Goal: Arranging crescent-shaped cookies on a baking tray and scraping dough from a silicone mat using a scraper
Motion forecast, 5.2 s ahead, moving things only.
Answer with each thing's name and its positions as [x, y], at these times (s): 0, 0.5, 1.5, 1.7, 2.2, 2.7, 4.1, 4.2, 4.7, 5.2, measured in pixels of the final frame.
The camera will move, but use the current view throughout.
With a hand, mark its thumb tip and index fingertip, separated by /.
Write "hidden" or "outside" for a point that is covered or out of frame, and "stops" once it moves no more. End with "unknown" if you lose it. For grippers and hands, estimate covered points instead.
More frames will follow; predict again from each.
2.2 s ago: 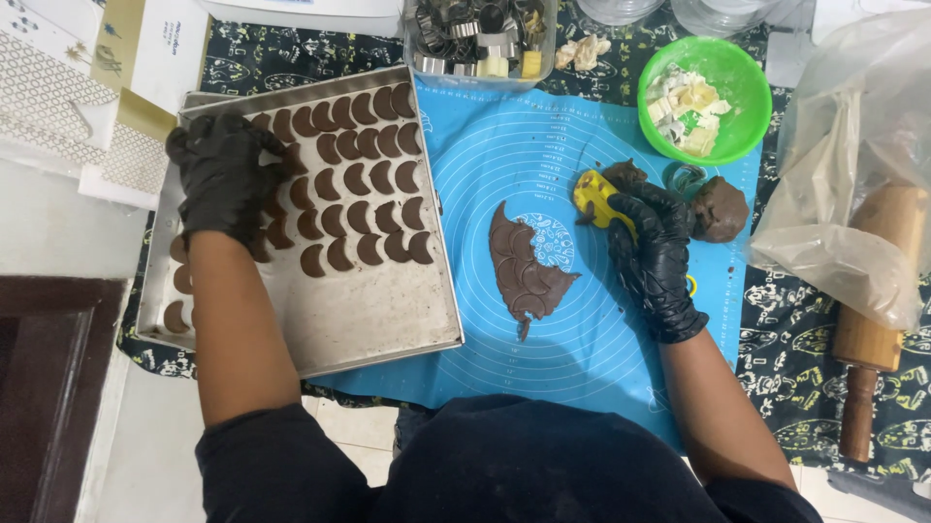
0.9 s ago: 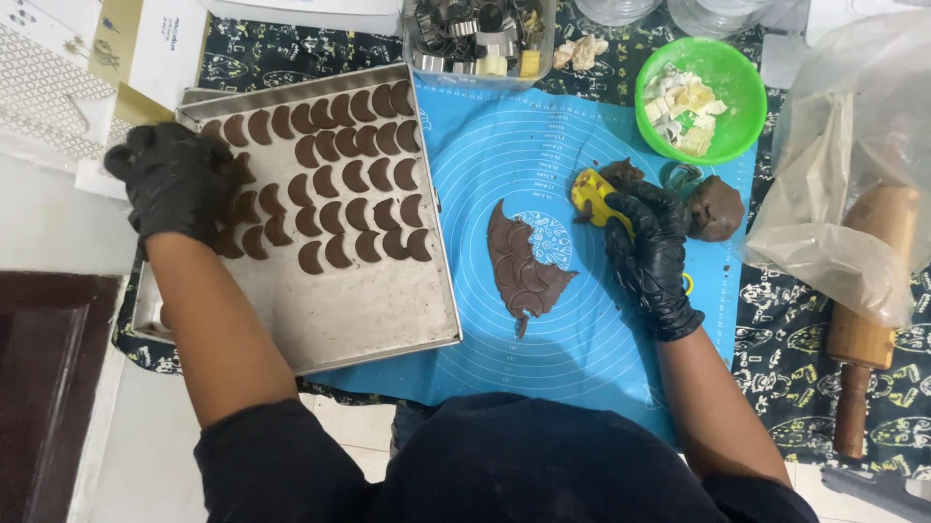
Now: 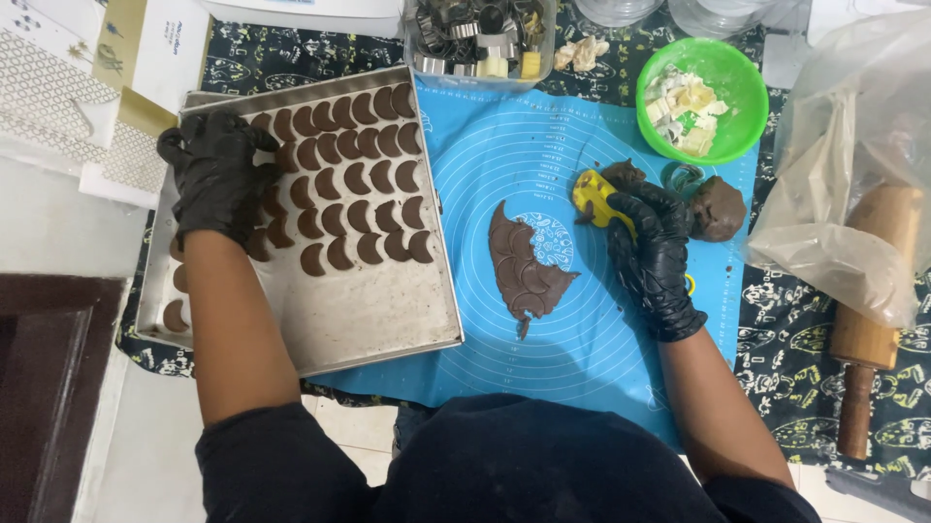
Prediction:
crescent chocolate cookie: hidden [215, 173] [236, 170] [244, 169] [263, 163] stops
left hand: [273, 171]/[268, 149] [203, 181]/[176, 160] [202, 157]/[200, 158] [230, 137]/[188, 159] [245, 135]/[238, 145] [226, 214]/[209, 189] [210, 197]/[183, 186] [207, 193]/[182, 190] [201, 189]/[182, 194] [197, 186]/[191, 195]

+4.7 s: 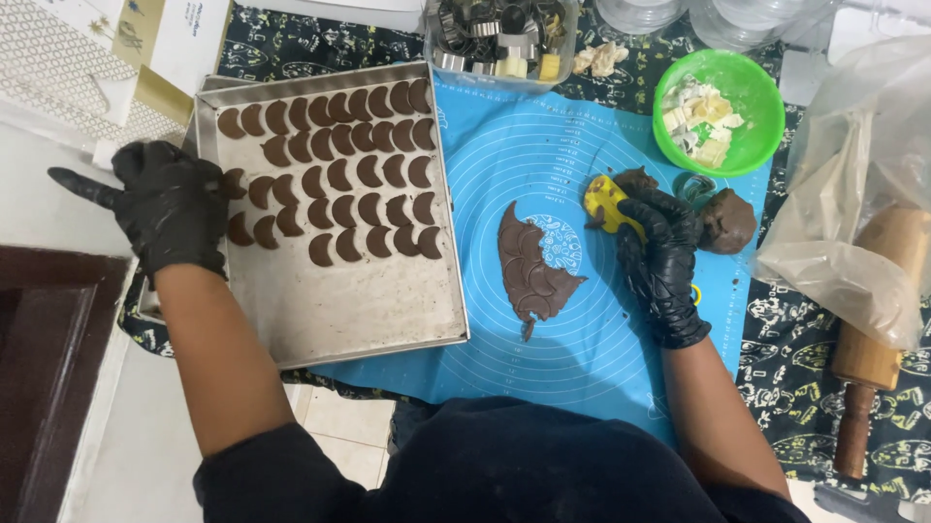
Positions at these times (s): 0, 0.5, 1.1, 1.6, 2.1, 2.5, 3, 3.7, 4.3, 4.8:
crescent chocolate cookie: [233, 183] [232, 182] [243, 162] [255, 156] stops
crescent chocolate cookie: [260, 192] [260, 192] [260, 192] [260, 192] [260, 192] [260, 192] [268, 192] [226, 153] stops
left hand: [213, 175]/[194, 179] [209, 172]/[202, 180] [215, 155]/[197, 137] [245, 160]/[223, 126] [171, 165]/[180, 177] [257, 159]/[220, 154] [268, 189]/[250, 198] [209, 149]/[176, 147] [196, 137]/[193, 145] [164, 115]/[130, 119]

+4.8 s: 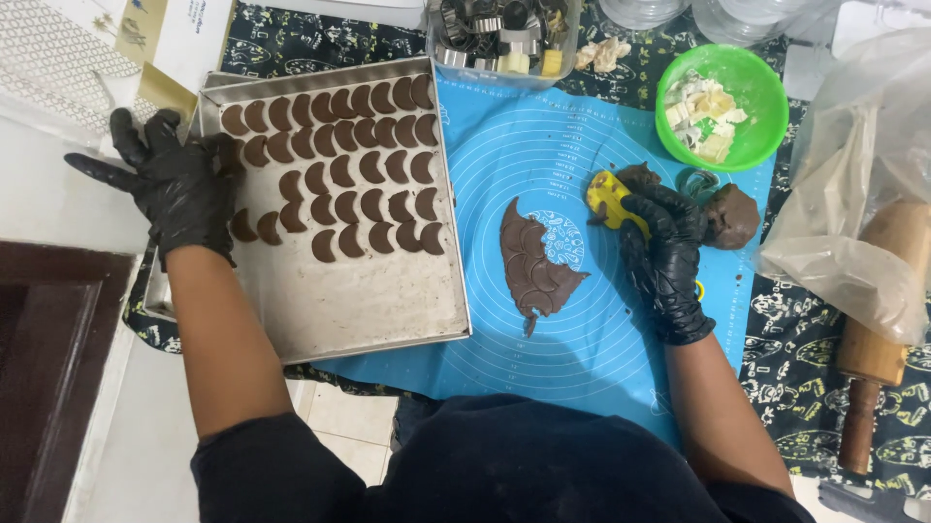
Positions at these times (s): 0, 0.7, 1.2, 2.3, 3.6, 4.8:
left hand: [169, 111]/[135, 116] [272, 158]/[255, 147] [284, 195]/[273, 174] [298, 158]/[278, 147] [417, 172]/[418, 154] [359, 171]/[355, 150]

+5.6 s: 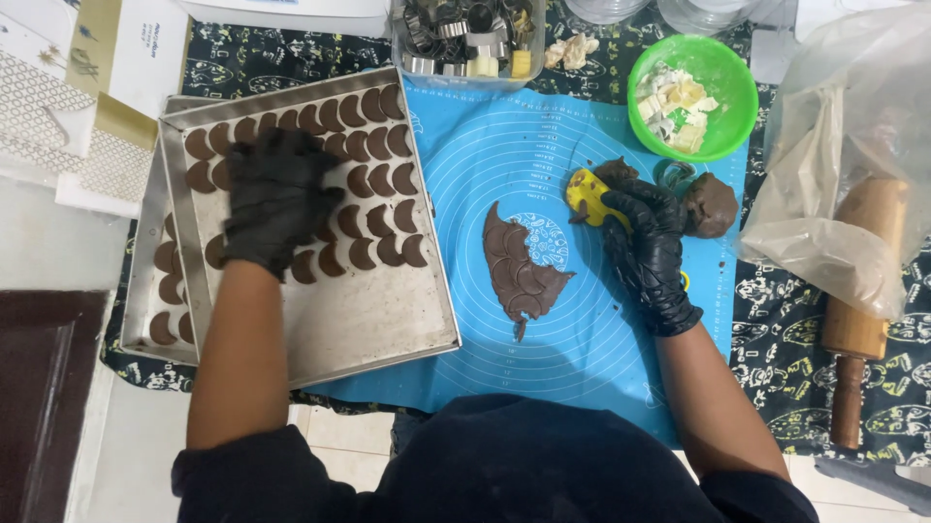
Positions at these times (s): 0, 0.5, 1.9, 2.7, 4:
crescent chocolate cookie: hidden [311, 189] [334, 183] stops
crescent chocolate cookie: hidden hidden [287, 196] [310, 188] [312, 189]
left hand: [330, 182]/[319, 160] [302, 187]/[290, 159] [280, 213]/[274, 184] [295, 191]/[284, 146] [275, 192]/[257, 161]

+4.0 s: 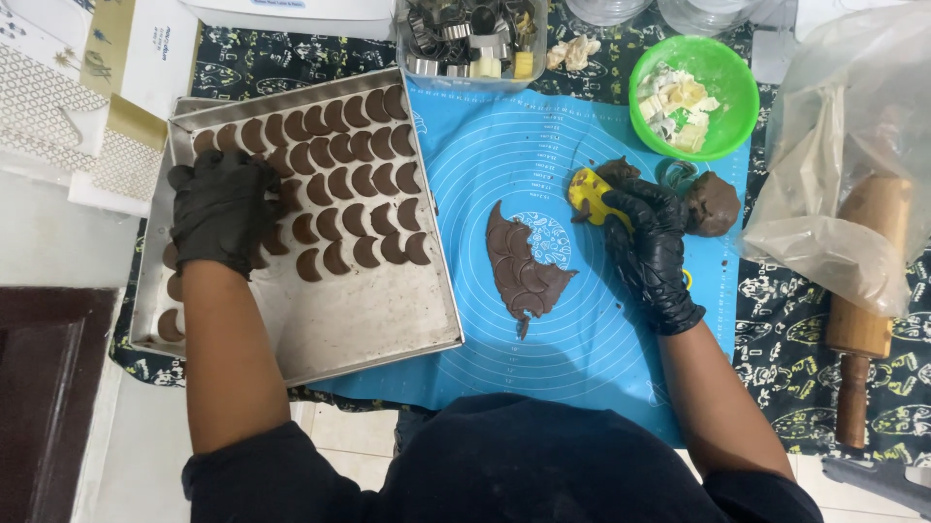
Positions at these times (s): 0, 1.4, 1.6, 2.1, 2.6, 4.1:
left hand: [283, 193]/[266, 162] [274, 202]/[263, 184] [283, 193]/[271, 179] [283, 208]/[269, 196] [264, 220]/[259, 189] [248, 192]/[238, 188]

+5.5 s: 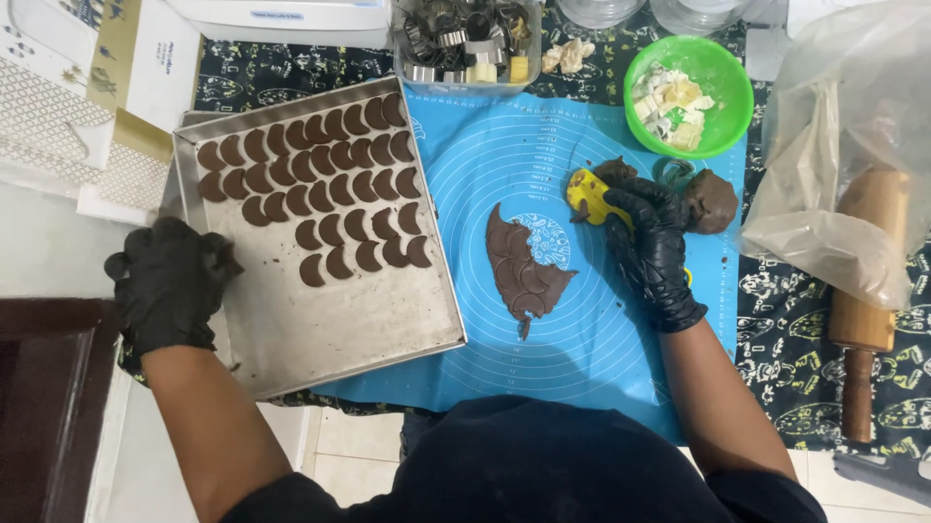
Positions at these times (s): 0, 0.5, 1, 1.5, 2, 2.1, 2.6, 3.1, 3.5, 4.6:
crescent chocolate cookie: [228, 261] [231, 261] [230, 257] [232, 228] [232, 211] stops
crescent chocolate cookie: [311, 270] [311, 270] [311, 270] [311, 270] [311, 270] [311, 270] [311, 270] [312, 269] [310, 276] [213, 216]
left hand: [236, 254]/[178, 237] [230, 251]/[194, 242] [240, 254]/[188, 243] [234, 223]/[217, 230] [223, 216]/[218, 212] [225, 217]/[219, 210] [261, 258]/[244, 240] [310, 266]/[303, 266] [317, 258]/[298, 267] [202, 213]/[190, 203]

